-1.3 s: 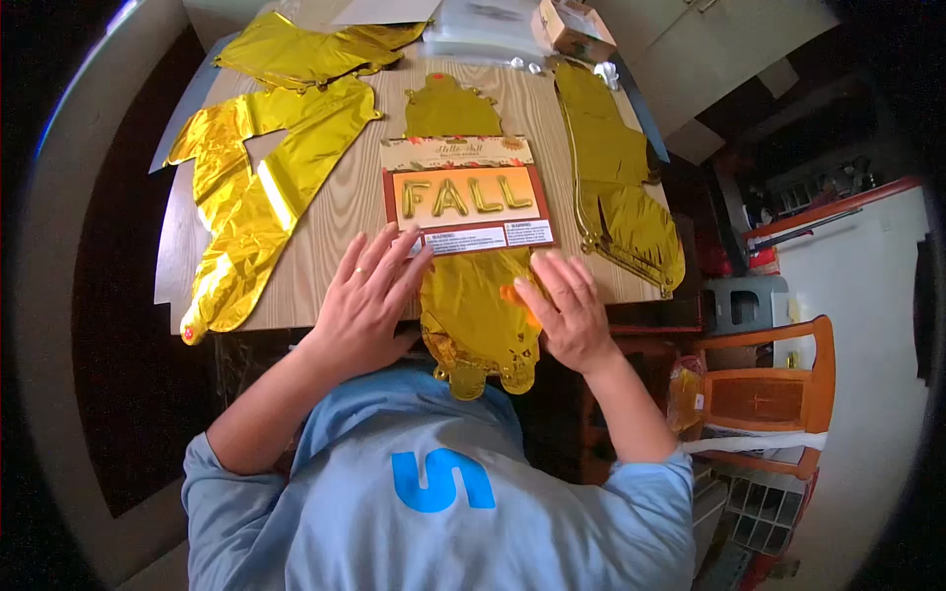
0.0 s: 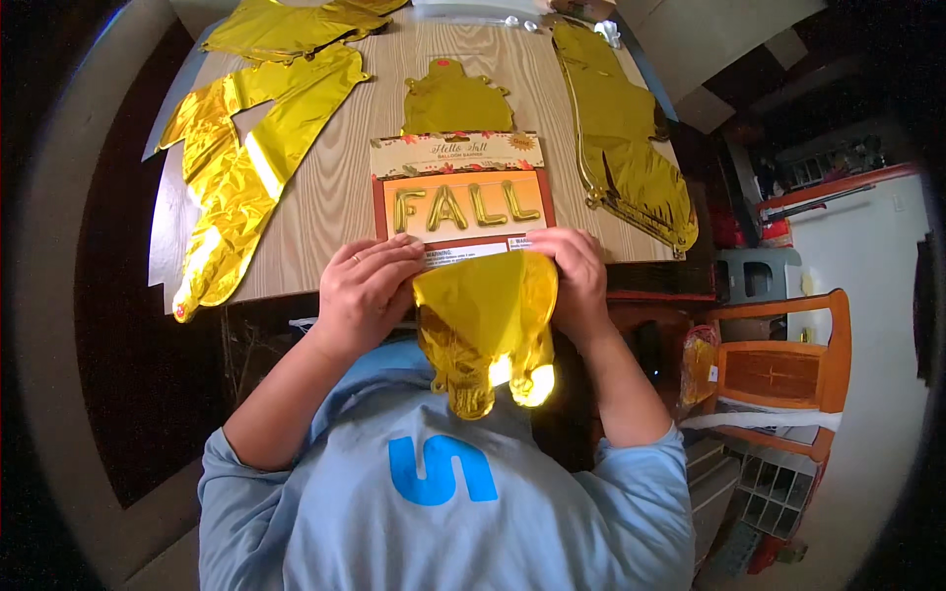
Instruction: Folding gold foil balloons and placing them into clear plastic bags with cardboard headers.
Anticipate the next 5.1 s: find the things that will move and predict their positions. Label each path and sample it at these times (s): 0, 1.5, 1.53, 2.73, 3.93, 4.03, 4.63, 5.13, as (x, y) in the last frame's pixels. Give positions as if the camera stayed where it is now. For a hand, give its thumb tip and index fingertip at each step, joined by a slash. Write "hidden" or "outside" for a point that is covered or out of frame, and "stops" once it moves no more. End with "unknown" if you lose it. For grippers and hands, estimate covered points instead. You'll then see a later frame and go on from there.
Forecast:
gold foil letter balloon: (482, 295) (497, 116) (486, 105) (428, 175) (448, 143) (449, 145) (437, 139) (426, 139)
cardboard header card printed FALL: (461, 199) (531, 133) (525, 136) (431, 196) (459, 162) (460, 164) (448, 154) (444, 158)
left hand: (414, 280)/(421, 259) (383, 265)/(367, 216) (388, 267)/(376, 216) (372, 274)/(395, 240) (390, 241)/(403, 219) (390, 241)/(402, 217) (400, 240)/(404, 218) (392, 246)/(390, 231)
right hand: (528, 262)/(534, 250) (579, 198)/(566, 221) (579, 199)/(563, 210) (507, 258)/(505, 235) (465, 236)/(455, 199) (461, 241)/(451, 206) (457, 228)/(452, 193) (443, 233)/(448, 181)

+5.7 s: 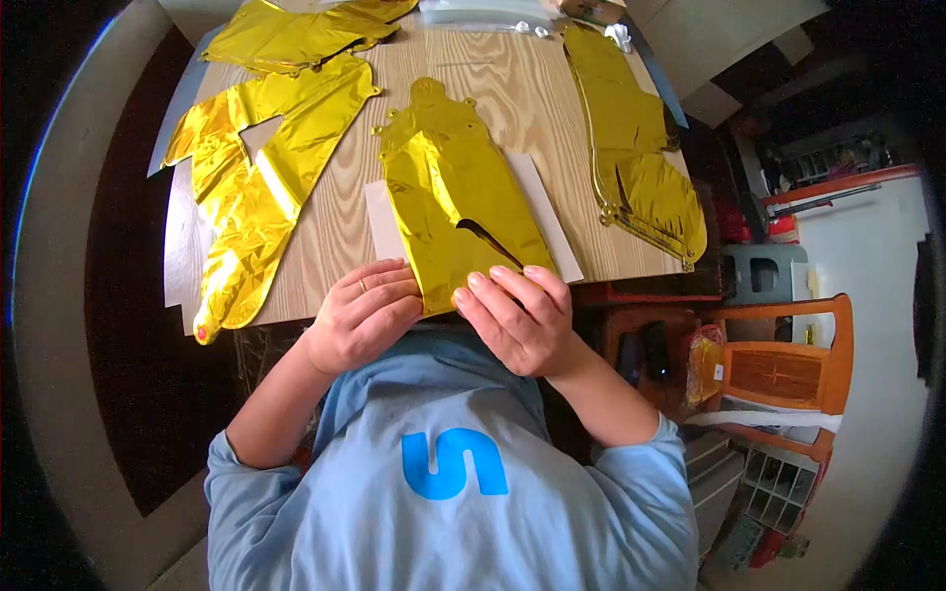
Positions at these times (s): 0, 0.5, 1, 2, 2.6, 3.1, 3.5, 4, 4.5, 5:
gold foil letter balloon: (455, 204) (457, 199) (452, 197) (451, 223) (455, 234) (461, 235) (454, 237) (440, 239) (435, 238) (442, 220)
cardboard header card printed FALL: (470, 228) (469, 226) (464, 222) (447, 254) (448, 260) (456, 252) (448, 260) (439, 266) stops
left hand: (419, 310)/(417, 299) (421, 310)/(420, 297) (422, 309)/(419, 297) (379, 336)/(378, 324) (418, 339)/(444, 330) (423, 342)/(443, 326) (419, 339)/(437, 329) (418, 341)/(438, 331) (412, 337)/(429, 329) (418, 334)/(433, 341)
right hand: (475, 316)/(465, 296) (450, 320)/(436, 301) (458, 306)/(446, 288) (530, 297)/(525, 310) (524, 307)/(523, 308) (523, 310)/(526, 313) (513, 318)/(516, 323) (511, 316)/(509, 320) (511, 317)/(526, 316) (420, 300)/(406, 239)

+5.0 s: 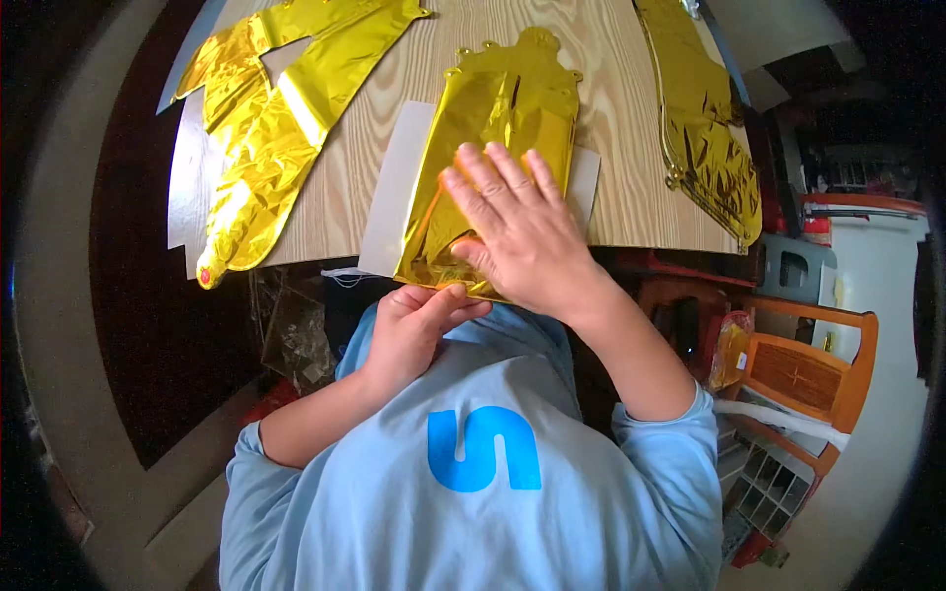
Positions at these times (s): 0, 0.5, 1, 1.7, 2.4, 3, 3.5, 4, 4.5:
gold foil letter balloon: (495, 155) (494, 171) (503, 172) (494, 146) (492, 127) (499, 126) (511, 126) (511, 126) (504, 139)
cardboard header card printed FALL: (479, 211) (481, 207) (486, 206) (489, 172) (496, 156) (505, 162) (505, 162) (505, 162) (502, 182)
left hand: (454, 283)/(471, 293) (455, 280)/(472, 287) (434, 270)/(454, 273) (393, 244)/(414, 248) (399, 237)/(379, 251) (468, 256)/(503, 201) (504, 208)/(543, 131) (511, 72)/(536, 24) (483, 266)/(511, 206)
right hand: (461, 245)/(451, 173) (574, 282)/(581, 280) (523, 289)/(509, 289) (550, 245)/(538, 258) (575, 208)/(575, 220) (556, 255)/(573, 216) (483, 281)/(454, 229) (487, 280)/(474, 219) (600, 243)/(594, 268)

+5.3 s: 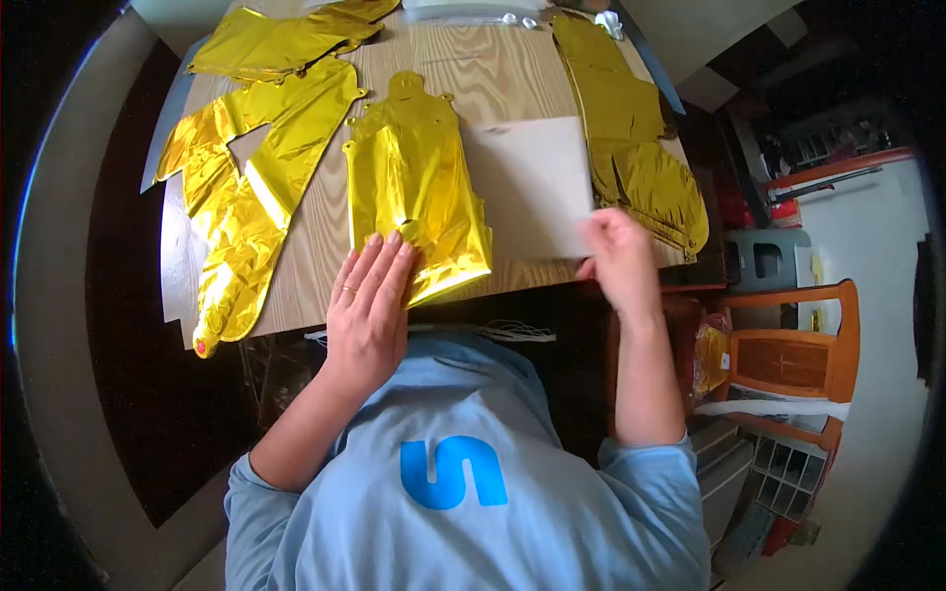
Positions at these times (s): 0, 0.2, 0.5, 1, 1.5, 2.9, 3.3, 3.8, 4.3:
gold foil letter balloon: (414, 192) (437, 197) (437, 194) (429, 193) (438, 205) (444, 301) (450, 304) (449, 376) (451, 404)
cardboard header card printed FALL: (517, 192) (445, 233) (447, 241) (444, 245) (451, 250) (450, 367) (455, 377) (451, 410) (452, 418)
left hand: (398, 292)/(410, 246) (427, 296)/(445, 253) (432, 313)/(446, 251) (400, 287)/(388, 215) (420, 277)/(412, 201) (389, 322)/(353, 228) (381, 334)/(364, 260) (375, 396)/(369, 361) (373, 396)/(361, 388)
right hand: (585, 217)/(579, 223) (535, 254)/(536, 263) (541, 267)/(551, 271) (457, 324)/(448, 250) (515, 304)/(535, 276) (517, 306)/(525, 229) (528, 316)/(512, 277) (543, 372)/(524, 343) (542, 385)/(533, 336)

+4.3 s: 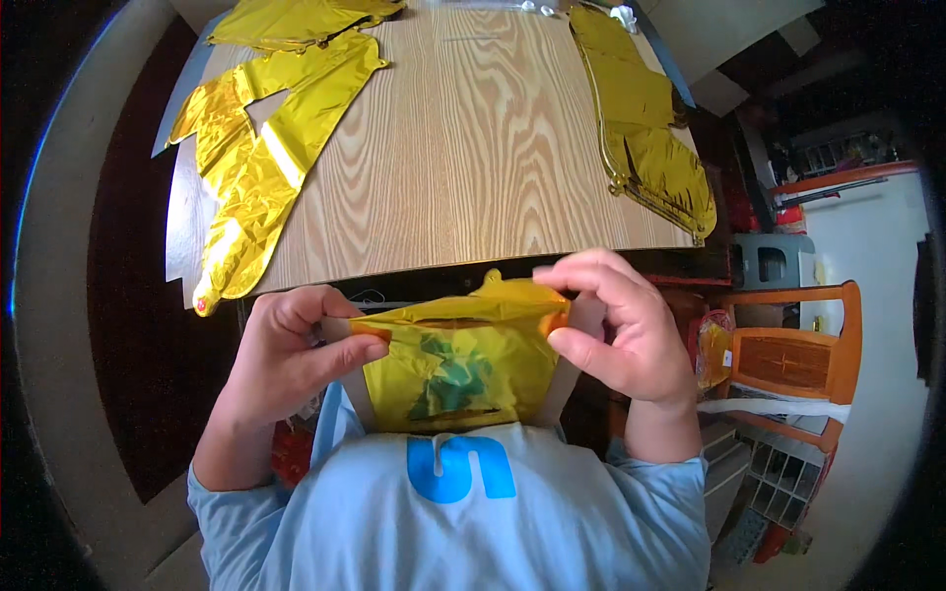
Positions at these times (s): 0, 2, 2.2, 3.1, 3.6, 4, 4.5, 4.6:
gold foil letter balloon: (461, 362) (436, 306) (436, 307) (426, 307) (465, 281) (512, 292) (469, 228) (470, 226)
cardboard header card printed FALL: (461, 377) (449, 321) (449, 321) (435, 320) (473, 292) (515, 308) (469, 252) (471, 250)
left hand: (380, 348)/(367, 340) (424, 257)/(415, 259) (416, 264)/(408, 245) (466, 232)/(449, 234) (456, 202)/(445, 200) (515, 223)/(491, 219) (436, 174)/(399, 171) (428, 178)/(399, 150)
right hand: (557, 342)/(550, 289) (512, 347)/(500, 320) (513, 348)/(503, 321) (503, 342)/(497, 302) (551, 332)/(556, 281) (596, 348)/(608, 292) (528, 263)/(543, 234) (527, 261)/(550, 228)

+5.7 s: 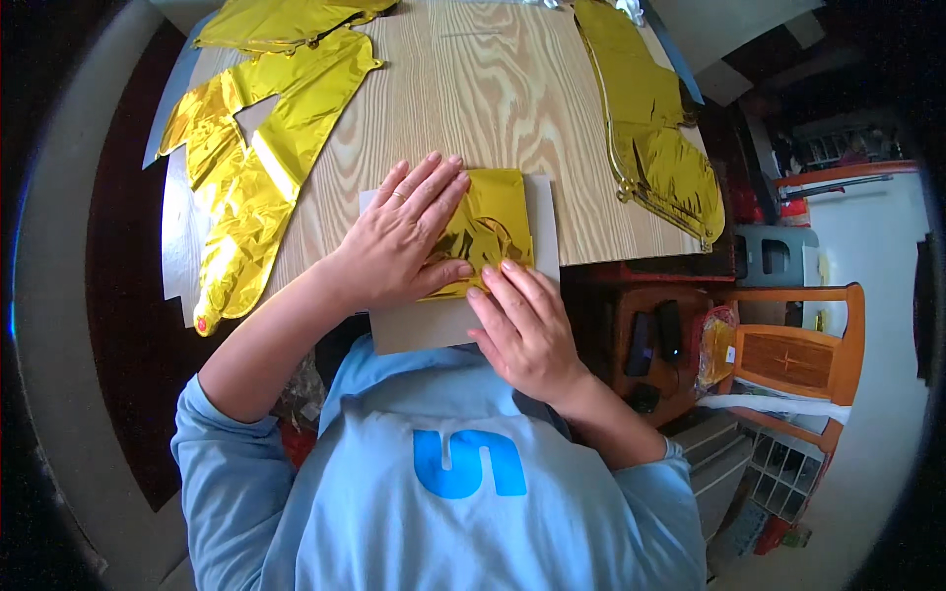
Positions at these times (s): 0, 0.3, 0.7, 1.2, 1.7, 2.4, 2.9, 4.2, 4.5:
gold foil letter balloon: (466, 233) (462, 237) (462, 233) (447, 241) (443, 249) (458, 281) (466, 308) (466, 412) (465, 411)
cardboard header card printed FALL: (461, 263) (461, 263) (454, 264) (444, 266) (444, 275) (454, 342) (460, 367) (463, 426) (462, 431)
left hand: (465, 265)/(465, 176) (457, 271)/(462, 178) (455, 276)/(461, 180) (427, 318)/(436, 240) (408, 311)/(406, 243) (373, 327)/(257, 200) (389, 311)/(325, 182) (374, 401)/(365, 381) (370, 412)/(350, 404)
right hand: (475, 330)/(477, 293) (469, 359)/(466, 314) (478, 351)/(480, 323) (508, 317)/(535, 308) (510, 289)/(503, 282) (569, 367)/(565, 301) (542, 298)/(573, 214) (568, 386)/(562, 368) (569, 391)/(568, 381)

